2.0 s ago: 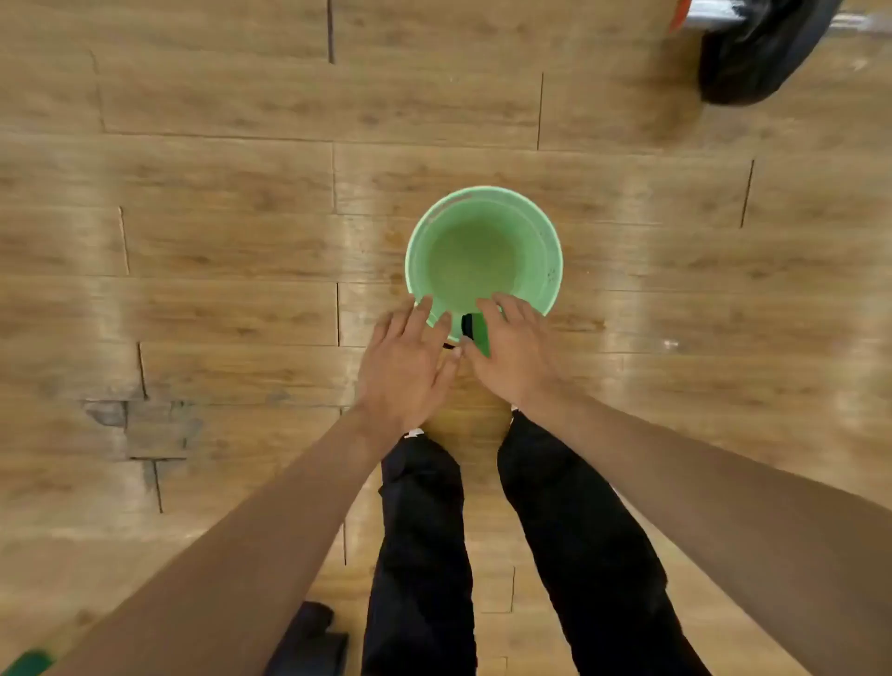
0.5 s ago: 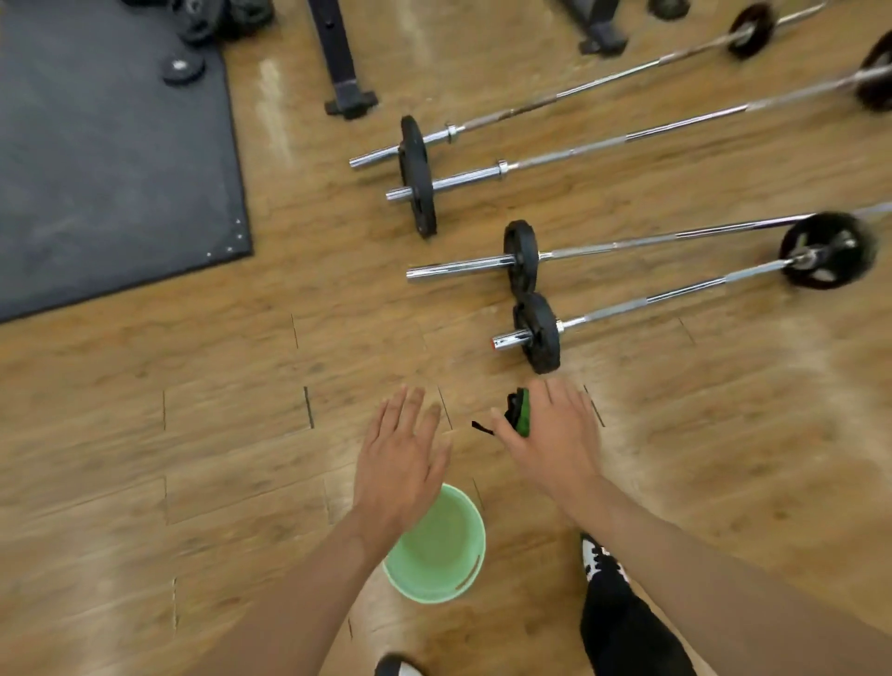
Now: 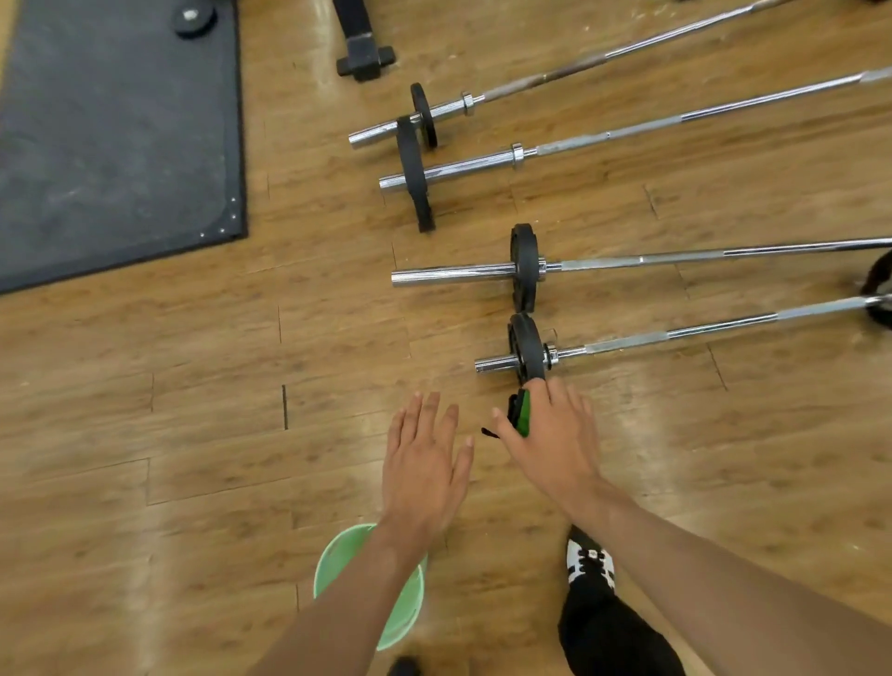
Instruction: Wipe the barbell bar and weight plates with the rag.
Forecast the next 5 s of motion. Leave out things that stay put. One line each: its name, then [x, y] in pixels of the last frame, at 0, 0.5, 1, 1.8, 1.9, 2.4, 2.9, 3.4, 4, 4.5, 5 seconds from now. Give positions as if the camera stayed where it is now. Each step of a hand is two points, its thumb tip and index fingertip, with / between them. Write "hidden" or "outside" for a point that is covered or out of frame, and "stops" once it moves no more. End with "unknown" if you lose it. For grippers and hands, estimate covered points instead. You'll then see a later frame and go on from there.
green and black rag: [520, 413] [512, 358] [488, 356] [485, 363] [486, 362] [507, 364] [508, 356] [498, 359] [489, 363] [495, 364] [497, 357]
short chrome barbell with black plates: [690, 330] [690, 330] [690, 330] [690, 330] [690, 330] [690, 330] [605, 347] [607, 346] [609, 344] [605, 349] [605, 351]
left hand: [467, 436]/[453, 410] [466, 381]/[455, 364] [466, 376]/[455, 371] [480, 354]/[476, 336] [488, 354]/[484, 333] [510, 366]/[495, 345] [509, 361]/[499, 359] [509, 368]/[498, 353] [489, 363]/[482, 356] [493, 358]/[485, 359] [501, 360]/[493, 363]
right hand: [501, 409]/[528, 406] [493, 353]/[517, 354] [482, 356]/[493, 355] [485, 362]/[493, 345] [486, 361]/[492, 341] [515, 342]/[526, 315] [519, 347]/[524, 326] [519, 342]/[524, 322] [517, 341]/[520, 323] [518, 347]/[523, 327] [519, 350]/[524, 335]

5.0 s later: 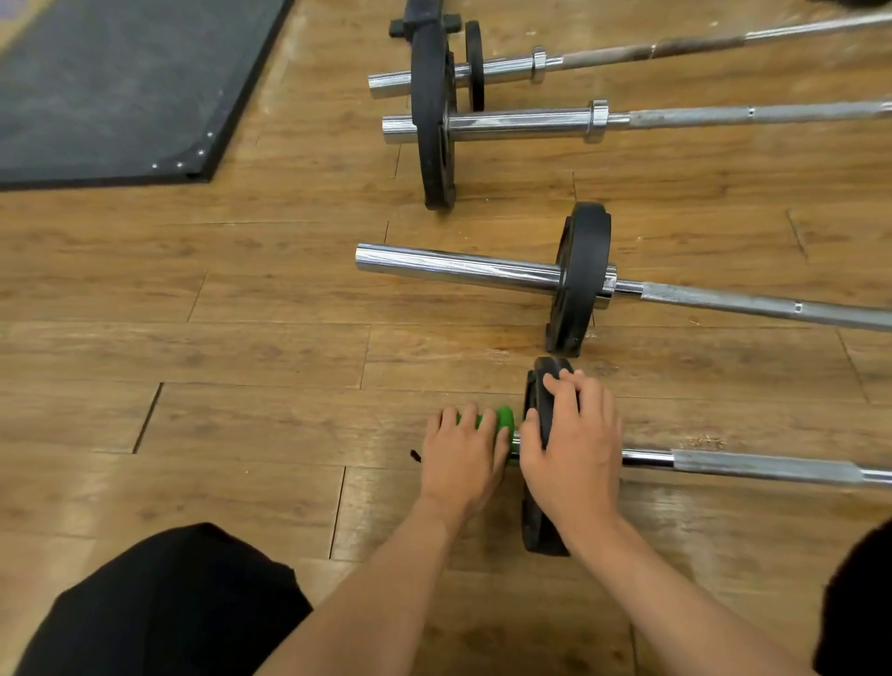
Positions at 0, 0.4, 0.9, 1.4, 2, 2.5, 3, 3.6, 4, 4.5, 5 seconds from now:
green and black rag: [493, 421] [509, 430] [512, 428] [495, 453] [488, 439] [491, 436] [501, 439] [490, 454] [504, 441] [491, 437] [473, 438]
left hand: [499, 428]/[485, 429] [502, 443]/[487, 435] [515, 434]/[498, 426] [491, 431]/[473, 439] [512, 459]/[501, 434] [506, 454]/[497, 420] [500, 458]/[488, 435] [490, 435]/[468, 442] [505, 456]/[495, 431] [489, 428]/[474, 428] [497, 423]/[479, 423]
right hand: [536, 415]/[553, 387] [534, 424]/[545, 395] [532, 429]/[545, 398] [531, 439]/[544, 408] [536, 432]/[547, 403] [534, 418]/[548, 391] [531, 423]/[544, 395] [533, 436]/[547, 409] [534, 427]/[547, 399] stops

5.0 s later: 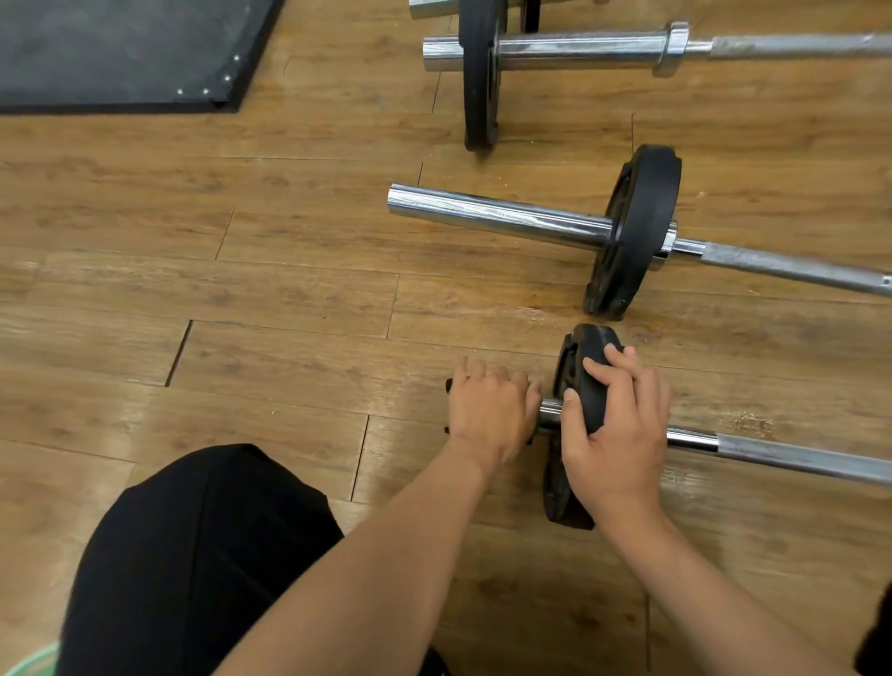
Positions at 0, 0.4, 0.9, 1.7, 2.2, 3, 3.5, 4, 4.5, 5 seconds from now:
green and black rag: [502, 397] [506, 390] [492, 388] [526, 404] [515, 401] [502, 410] [481, 396] [477, 392] [506, 390] [723, 367]
short chrome barbell with black plates: [757, 452] [754, 452] [752, 449] [746, 453] [744, 453] [744, 456] [750, 457] [749, 455] [776, 464] [874, 470]
left hand: [530, 384]/[509, 383] [529, 398]/[505, 391] [528, 395]/[512, 398] [526, 395]/[513, 392] [515, 383]/[498, 386] [499, 387]/[500, 379] [511, 383]/[498, 389] [523, 392]/[509, 400] [549, 374]/[526, 394] [772, 369]/[713, 374]
right hand: [573, 392]/[589, 367] [573, 393]/[588, 371] [569, 389]/[586, 365] [566, 395]/[583, 371] [568, 391]/[583, 368] [567, 392]/[583, 371] [571, 394]/[587, 373] [570, 399]/[586, 375] [579, 403]/[583, 376] [863, 335]/[857, 298]

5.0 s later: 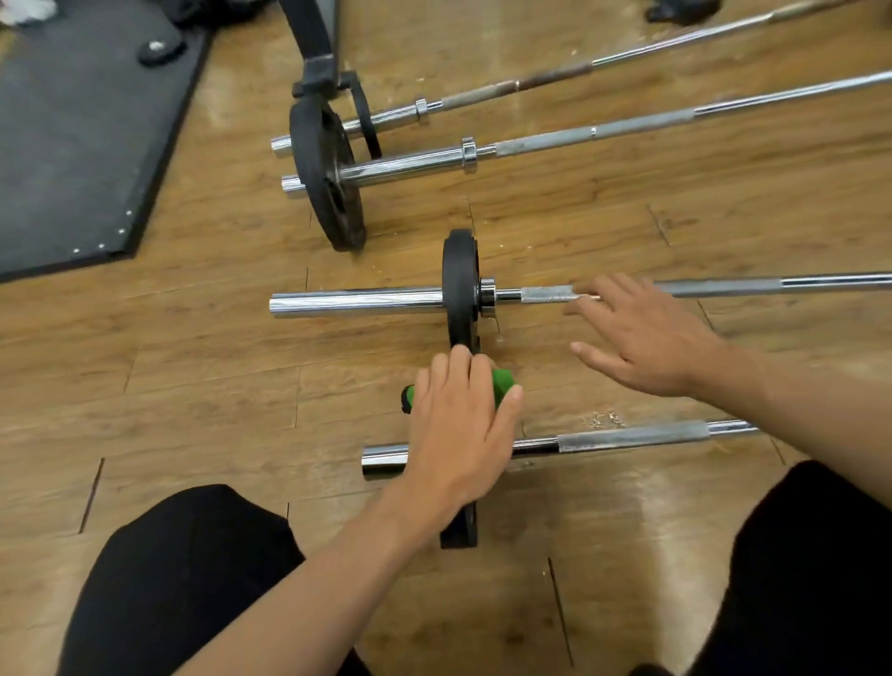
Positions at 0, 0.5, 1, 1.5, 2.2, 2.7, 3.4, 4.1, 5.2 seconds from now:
green and black rag: [485, 386] [558, 432] [535, 440] [514, 458] [488, 493] [477, 484] [477, 487] hidden hidden
short chrome barbell with black plates: [599, 439] [599, 439] [599, 439] [593, 459] [593, 511] [585, 512] [587, 512] [576, 482] [584, 458]
left hand: [506, 381]/[487, 392] [586, 434]/[552, 434] [535, 450]/[504, 398] [492, 465]/[458, 400] [492, 518]/[462, 441] [497, 536]/[464, 458] [501, 530]/[464, 452] [501, 482]/[464, 409] [498, 471]/[465, 414]
right hand: [572, 341]/[578, 315] [625, 406]/[616, 391] [538, 434]/[526, 399] [519, 451]/[520, 424] [488, 501]/[490, 478] [483, 489]/[476, 467] [482, 493]/[478, 477] [481, 466]/[476, 453] [477, 438]/[477, 442]

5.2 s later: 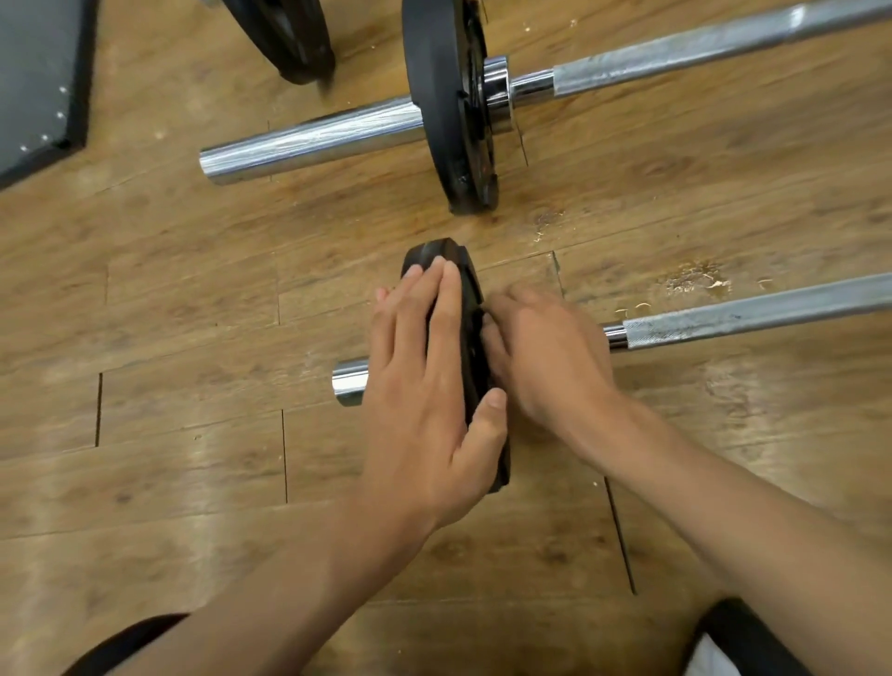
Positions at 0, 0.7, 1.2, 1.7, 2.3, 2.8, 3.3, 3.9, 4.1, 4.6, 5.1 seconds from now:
green and black rag: hidden hidden [551, 458] [553, 367] [520, 293] [577, 327] [596, 351] [578, 350] [719, 310] [706, 295] [705, 290]
short chrome barbell with black plates: [673, 326] [714, 456] [721, 468] [704, 385] [672, 310] [721, 331] [757, 352] [726, 351] [674, 355] [673, 320] [672, 303]
left hand: [501, 361]/[450, 271] [553, 532]/[519, 411] [545, 528]/[517, 403] [490, 398]/[442, 290] [468, 249]/[460, 196] [495, 341]/[474, 265] [510, 388]/[483, 307] [510, 338]/[482, 270] [514, 353]/[475, 276] [536, 312]/[500, 252] [533, 281]/[500, 239]
right hand: [487, 314]/[492, 321] [508, 424]/[502, 416] [519, 479]/[511, 434] [570, 369]/[564, 337] [492, 302]/[490, 284] [588, 323]/[589, 316] [619, 333]/[619, 337] [564, 358]/[563, 322] [720, 310]/[712, 283] [716, 297]/[704, 271] [702, 290]/[696, 260]

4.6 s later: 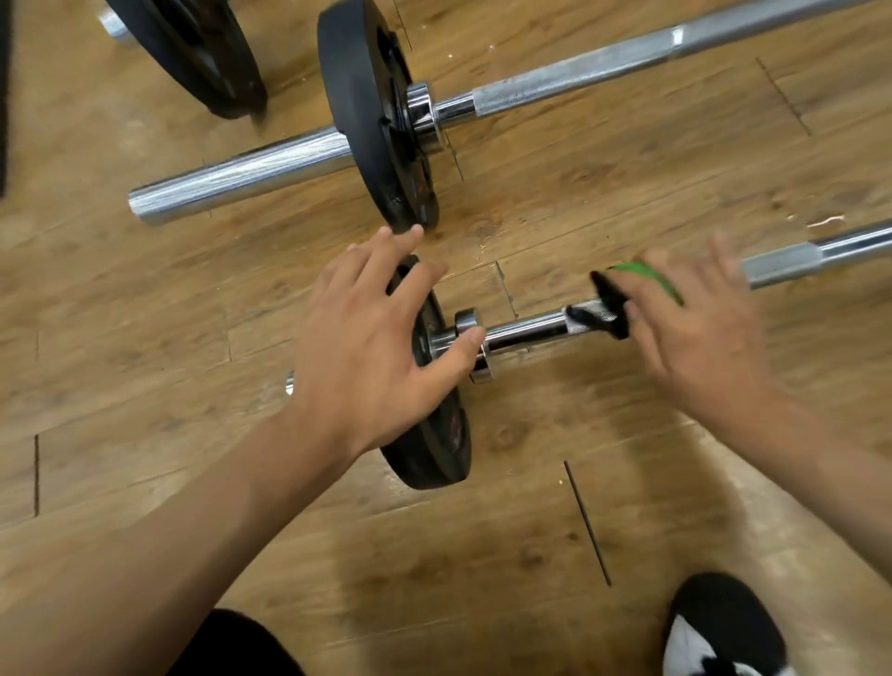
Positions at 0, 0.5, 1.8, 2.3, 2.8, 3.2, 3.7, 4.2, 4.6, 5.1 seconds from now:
green and black rag: [633, 290] [631, 285] [680, 256] [721, 256] [650, 283] [517, 328] [596, 339] [786, 243] [709, 241] [558, 280]
short chrome barbell with black plates: [599, 316] [597, 300] [594, 284] [614, 296] [606, 314] [650, 317] [719, 339] [633, 295] [631, 278] [702, 267]
left hand: [472, 322]/[436, 267] [466, 292]/[436, 255] [441, 304]/[403, 240] [443, 326]/[401, 256] [445, 351]/[405, 276] [447, 387]/[403, 294] [482, 409]/[444, 344] [472, 338]/[429, 278] [464, 334]/[420, 273] [488, 358]/[437, 282]
right hand: [640, 290]/[629, 267] [628, 285]/[620, 258] [665, 251]/[668, 242] [711, 259]/[704, 243] [638, 279]/[641, 268] [513, 334]/[511, 311] [592, 344]/[593, 334] [761, 239]/[767, 244] [695, 249]/[696, 227] [546, 291]/[551, 271]

